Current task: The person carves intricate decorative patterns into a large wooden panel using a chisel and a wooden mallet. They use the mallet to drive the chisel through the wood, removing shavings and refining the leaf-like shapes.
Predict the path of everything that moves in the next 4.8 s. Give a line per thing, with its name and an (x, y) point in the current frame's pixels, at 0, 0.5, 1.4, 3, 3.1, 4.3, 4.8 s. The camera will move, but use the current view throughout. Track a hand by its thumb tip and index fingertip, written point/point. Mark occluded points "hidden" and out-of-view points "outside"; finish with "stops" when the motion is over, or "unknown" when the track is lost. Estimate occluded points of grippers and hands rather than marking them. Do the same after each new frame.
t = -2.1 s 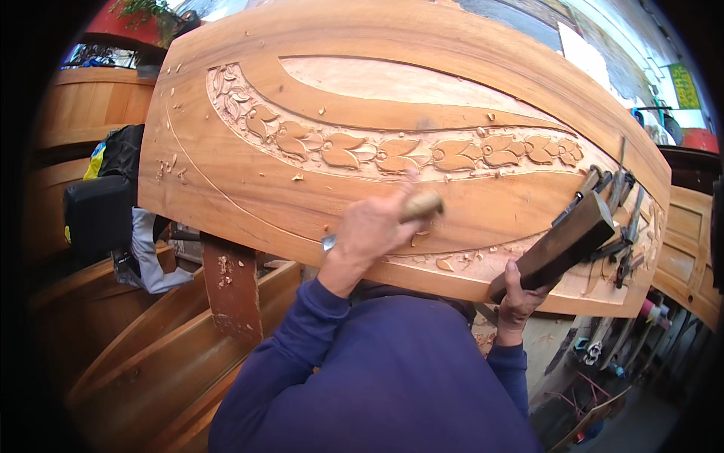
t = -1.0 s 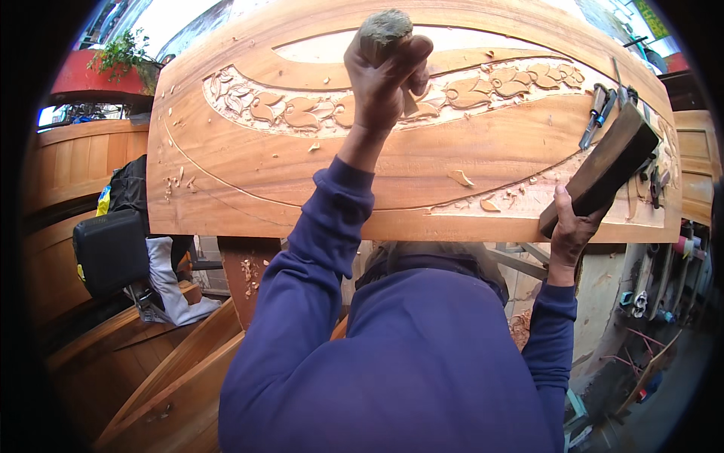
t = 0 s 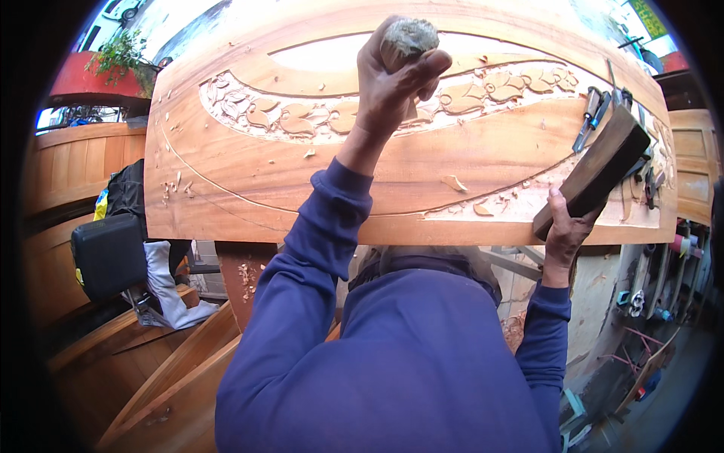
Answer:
wide chisel with tan wooden handle: (408, 62) (418, 69) (424, 75) (431, 84) (434, 85) (456, 86) (450, 91)
dark wooden block mallet: (595, 169) (598, 172) (605, 118) (574, 111) (576, 111) (617, 198) (704, 287)
left hand: (442, 57)/(432, 50) (432, 54)/(417, 58) (456, 84)/(442, 73) (465, 92)/(450, 86) (469, 94)/(453, 87) (485, 113)/(470, 102) (482, 121)/(474, 106)
right hand: (557, 192)/(592, 175) (559, 191)/(598, 175) (546, 147)/(597, 106) (565, 188)/(619, 144) (566, 187)/(623, 144) (548, 233)/(604, 214) (611, 192)/(671, 176)

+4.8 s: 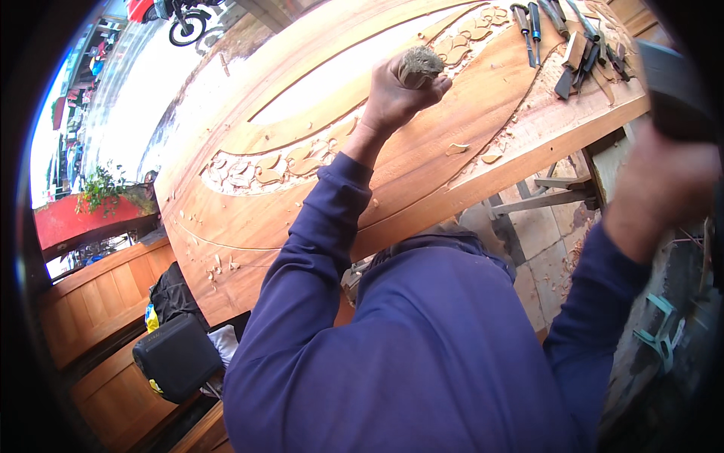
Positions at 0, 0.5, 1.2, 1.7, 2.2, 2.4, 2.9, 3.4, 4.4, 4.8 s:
wide chisel with tan wooden handle: (413, 75) (414, 75) (401, 78) (407, 75) (379, 148) (396, 158) (464, 146) (318, 113) (353, 37) (352, 39)
dark wooden block mallet: (682, 96) (478, 70) (597, 82) (454, 49) (539, 117) (525, 115) (512, 118) (525, 112) (535, 115) (535, 114)
left hand: (451, 85)/(438, 77) (438, 90)/(428, 83) (431, 81)/(420, 81) (443, 84)/(433, 73) (409, 143)/(385, 117) (425, 159)/(391, 124) (489, 135)/(452, 120) (297, 99)/(305, 87) (344, 7)/(361, 19) (343, 8)/(357, 20)
right hand: (569, 77)/(600, 35) (524, 132)/(519, 70) (552, 125)/(576, 97) (515, 98)/(503, 44) (527, 168)/(547, 120) (520, 164)/(530, 114) (527, 168)/(516, 130) (530, 162)/(525, 124) (530, 160)/(532, 131) (529, 160)/(531, 130)

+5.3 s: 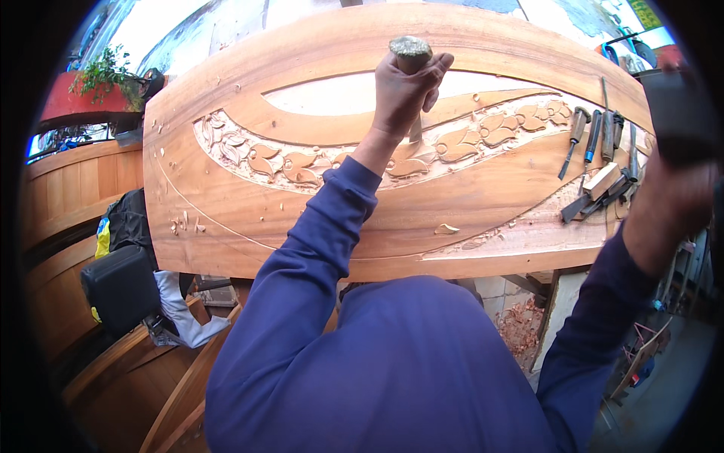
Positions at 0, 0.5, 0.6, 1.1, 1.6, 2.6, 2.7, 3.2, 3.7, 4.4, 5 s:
wide chisel with tan wooden handle: (413, 82) (417, 92) (435, 81) (411, 88) (411, 86) (401, 86) (395, 87) (399, 95) (383, 100) (282, 92) (436, 101)
dark wooden block mallet: (682, 113) (478, 64) (534, 50) (674, 124) (668, 107) (654, 73) (646, 48) (433, 52) (531, 204) (545, 200) (555, 204)
left hand: (449, 58)/(439, 68) (462, 82)/(451, 86) (478, 75)/(460, 77) (450, 80)/(435, 88) (444, 83)/(428, 90) (440, 80)/(424, 90) (433, 80)/(418, 90) (435, 96)/(423, 97) (409, 93)/(397, 92) (238, 77)/(274, 59) (460, 94)/(467, 101)

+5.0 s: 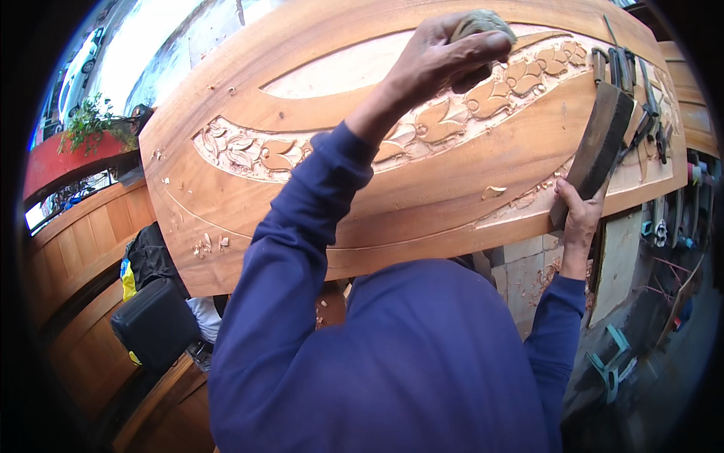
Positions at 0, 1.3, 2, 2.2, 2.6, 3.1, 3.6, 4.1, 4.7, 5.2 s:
wide chisel with tan wooden handle: (469, 48) (465, 56) (479, 50) (447, 63) (437, 60) (438, 68) (438, 51) (435, 58) (411, 79) (409, 84)
dark wooden block mallet: (595, 149) hidden (573, 66) (612, 78) hidden (562, 48) (555, 29) hidden (660, 140) (670, 143)
left hand: (497, 36)/(501, 46) (492, 79)/(491, 58) (525, 69)/(502, 65) (489, 72)/(471, 66) (482, 62)/(464, 56) (484, 70)/(464, 58) (482, 44)/(463, 50) (482, 61)/(460, 62) (436, 33)/(413, 32) (425, 35)/(421, 48)

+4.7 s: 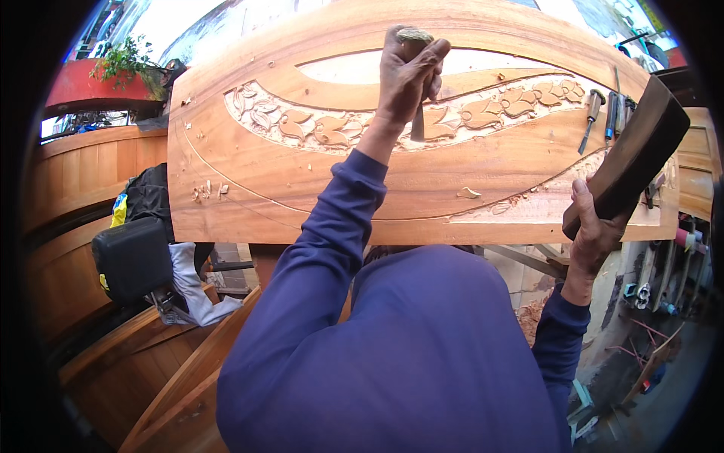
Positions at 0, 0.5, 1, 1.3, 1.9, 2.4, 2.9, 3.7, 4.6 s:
wide chisel with tan wooden handle: (416, 77) (415, 81) (415, 89) (427, 94) (416, 91) (446, 91) (443, 96) (587, 150) (596, 145)
dark wooden block mallet: (631, 156) (640, 158) (682, 115) (461, 71) (625, 108) (479, 55) (585, 238) (615, 216) (617, 230)
narrow chisel with dark brown handle: (590, 118) (590, 118) (590, 118) (590, 118) (590, 118) (590, 118) (590, 118) (590, 118) (605, 149)
left hand: (441, 45)/(426, 43) (434, 46)/(430, 57) (452, 85)/(442, 81) (460, 98)/(456, 84) (445, 80)/(436, 82) (474, 99)/(470, 89) (486, 95)/(468, 71) (605, 117)/(585, 102) (609, 151)/(606, 144)
right hand: (581, 184)/(616, 167) (589, 187)/(623, 171) (600, 106)/(624, 64) (525, 147)/(499, 77) (583, 182)/(622, 134) (544, 141)/(523, 69) (542, 253)/(561, 243) (588, 232)/(591, 225) (590, 233)/(601, 228)

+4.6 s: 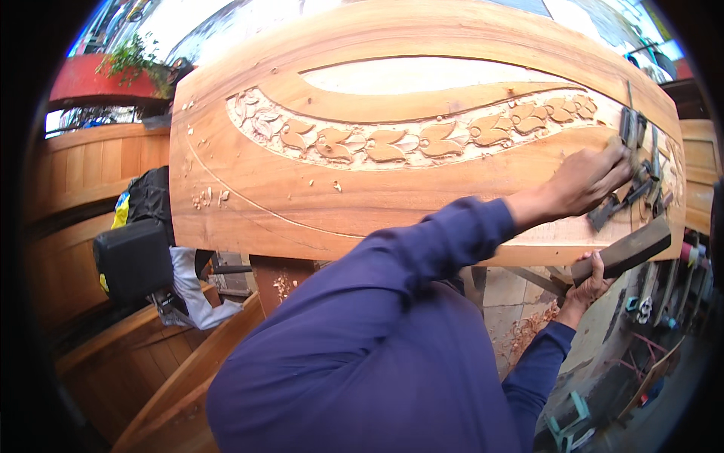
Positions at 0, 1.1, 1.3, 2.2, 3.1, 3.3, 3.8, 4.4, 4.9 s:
dark wooden block mallet: (622, 251) (547, 289) (547, 287) (543, 272) (565, 257) (639, 281) (474, 86) (636, 170) (451, 121)
narrow chisel with dark brown handle: (617, 172) (473, 101) (463, 103) (459, 102) (441, 99) (428, 98) (429, 108) (416, 99) (422, 137)
left hand: (620, 174)/(617, 165) (503, 97)/(504, 104) (492, 84)/(498, 99) (503, 104)/(493, 98) (481, 90)/(468, 95) (470, 90)/(455, 100) (462, 114)/(454, 110) (453, 88)/(439, 99) (453, 124)/(454, 113)
right hand: (596, 255)/(607, 249) (497, 303)/(521, 296) (496, 303)/(522, 294) (488, 295)/(516, 281) (502, 284)/(538, 266) (593, 271)/(631, 253) (515, 173)/(498, 101) (580, 210)/(633, 175) (509, 190)/(484, 128)

